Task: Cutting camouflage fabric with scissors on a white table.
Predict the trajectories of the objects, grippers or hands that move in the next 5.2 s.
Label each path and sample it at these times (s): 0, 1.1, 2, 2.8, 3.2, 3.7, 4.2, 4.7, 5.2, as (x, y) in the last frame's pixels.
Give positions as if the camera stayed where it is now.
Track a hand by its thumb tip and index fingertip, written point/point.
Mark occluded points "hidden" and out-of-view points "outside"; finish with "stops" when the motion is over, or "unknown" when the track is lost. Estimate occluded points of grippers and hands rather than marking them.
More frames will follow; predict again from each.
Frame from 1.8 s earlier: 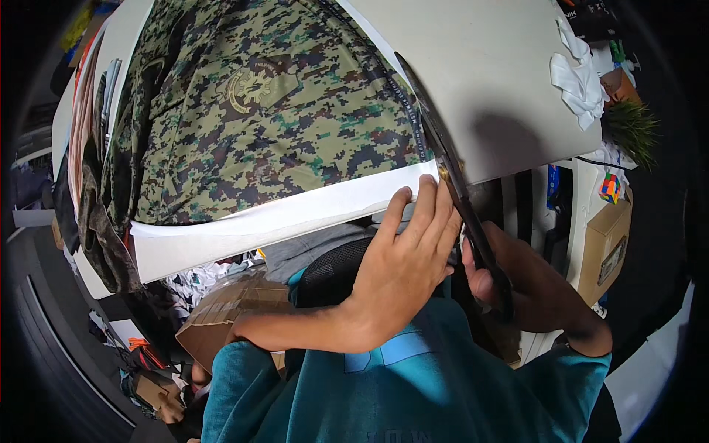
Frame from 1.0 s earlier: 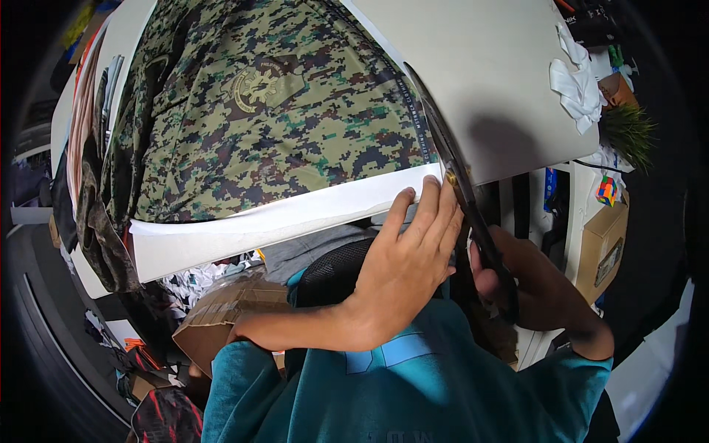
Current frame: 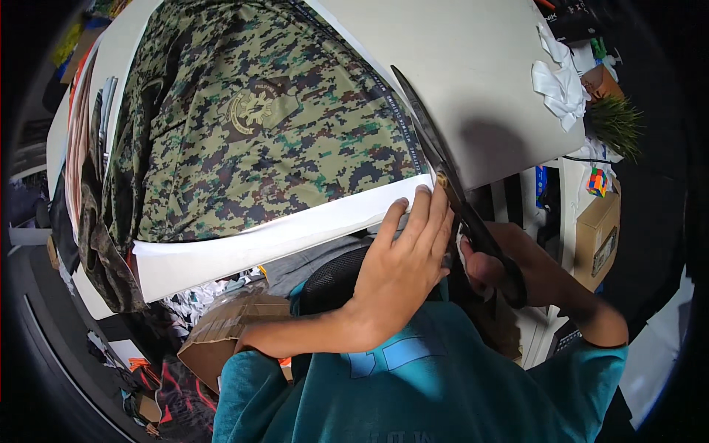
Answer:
large black scissors: (450, 184) (439, 164) (434, 141) (428, 121) (431, 120) (428, 117) (425, 116) (427, 123) (427, 122)
right hand: (464, 271)/(472, 272) (461, 248)/(474, 250) (467, 229)/(464, 224) (466, 189)/(463, 209) (466, 196)/(457, 199) (463, 190)/(456, 204) (461, 190)/(460, 201) (457, 201)/(467, 209) (459, 204)/(465, 202)

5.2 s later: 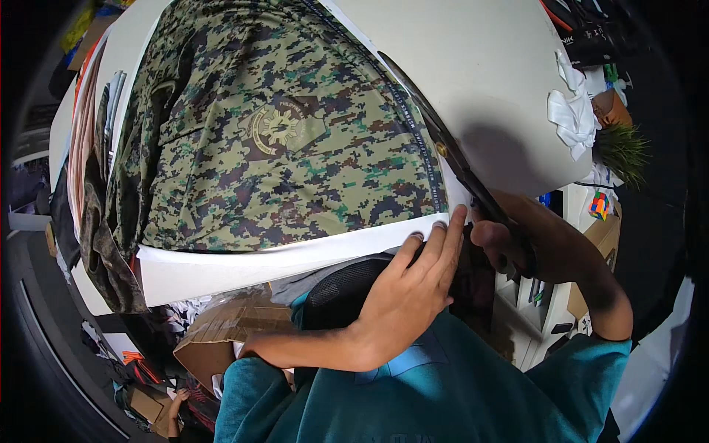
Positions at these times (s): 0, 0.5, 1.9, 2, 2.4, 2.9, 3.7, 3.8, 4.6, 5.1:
large black scissors: (449, 153) (451, 155) (459, 167) (445, 173) (473, 193) (488, 177) (444, 156) (445, 159) (443, 165) (451, 163)
camouflage fabric panel with white border: (282, 141) hidden (249, 107) (249, 107) (277, 113) (283, 81) (267, 94) (271, 94) (275, 91) (277, 86)
right hand: (474, 238)/(476, 232) (479, 238)/(480, 245) (478, 237)/(483, 239) (474, 255)/(477, 252) (498, 254)/(483, 265) (499, 251)/(477, 257) (451, 248)/(457, 247) (447, 250)/(459, 246) (426, 261)/(461, 243) (441, 266)/(466, 249)

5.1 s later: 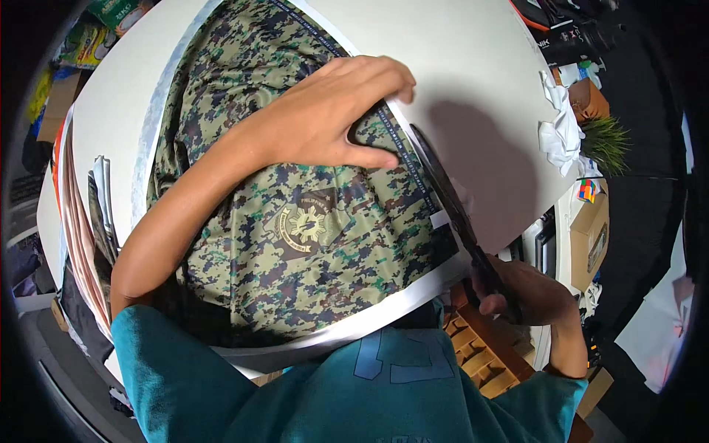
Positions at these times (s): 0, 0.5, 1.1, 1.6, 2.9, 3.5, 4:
large black scissors: (461, 221) (444, 209) (431, 198) (425, 192) (445, 206) (447, 203) (442, 194)
left hand: (392, 153)/(397, 108) (384, 142)/(387, 100) (389, 154)/(374, 110) (381, 144)/(379, 96) stops
right hand: (467, 315)/(481, 289) (447, 297)/(472, 276) (439, 257)/(422, 229) (437, 250)/(425, 246) (446, 286)/(470, 278) (452, 286)/(477, 276) (455, 270)/(468, 267)

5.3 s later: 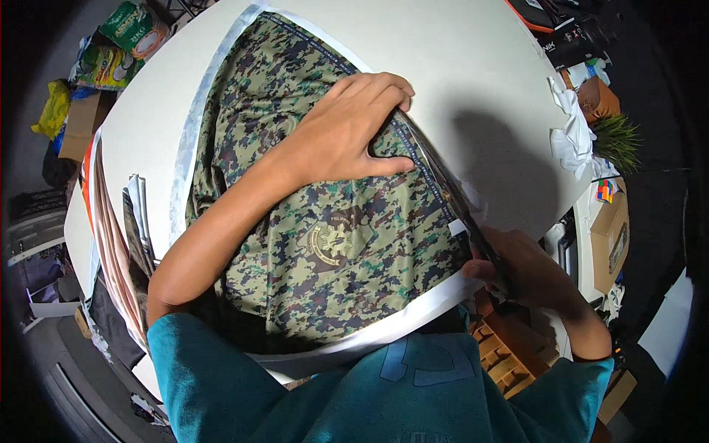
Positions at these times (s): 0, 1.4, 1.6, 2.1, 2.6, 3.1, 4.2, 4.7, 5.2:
large black scissors: (463, 210) (198, 122) (234, 95) (270, 45) (293, 49) (306, 49) (460, 11) (444, 42) outside
camouflage fabric panel with white border: (316, 210) (292, 217) (292, 217) (292, 217) (292, 217) (273, 187) (335, 225) (302, 226) (299, 237)
left hand: (412, 160)/(401, 110) (407, 212)/(399, 164) (384, 191)/(379, 158) (410, 181)/(407, 149) (464, 135)/(407, 129) (183, 173)/(172, 170) (329, 259)/(270, 161) (339, 360)/(334, 344) (259, 96)/(246, 93)
right hand: (463, 275)/(487, 269) (276, 73)/(291, 83) (270, 54)/(279, 74) (269, 86)/(277, 109) (265, 94)/(281, 115) (282, 51)/(295, 87) outside outside/(452, 12) outside/(435, 8)

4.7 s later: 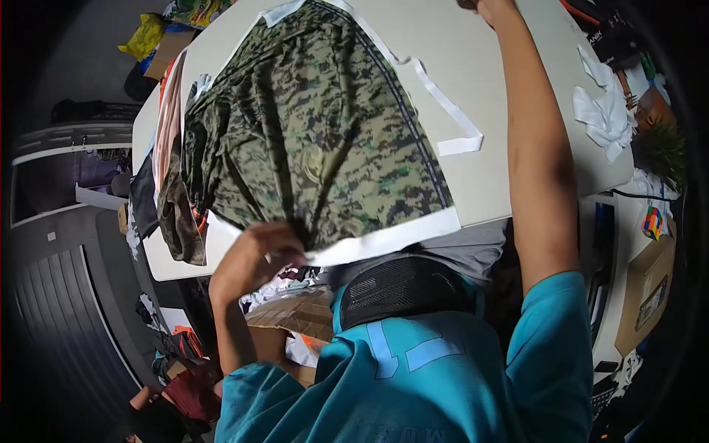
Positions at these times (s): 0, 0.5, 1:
large black scissors: (466, 3) outside outside
camouflage fabric panel with white border: (316, 138) (317, 155) (328, 139)
left hand: (298, 266)/(300, 247) (306, 34)/(300, 33) (303, 14)/outside

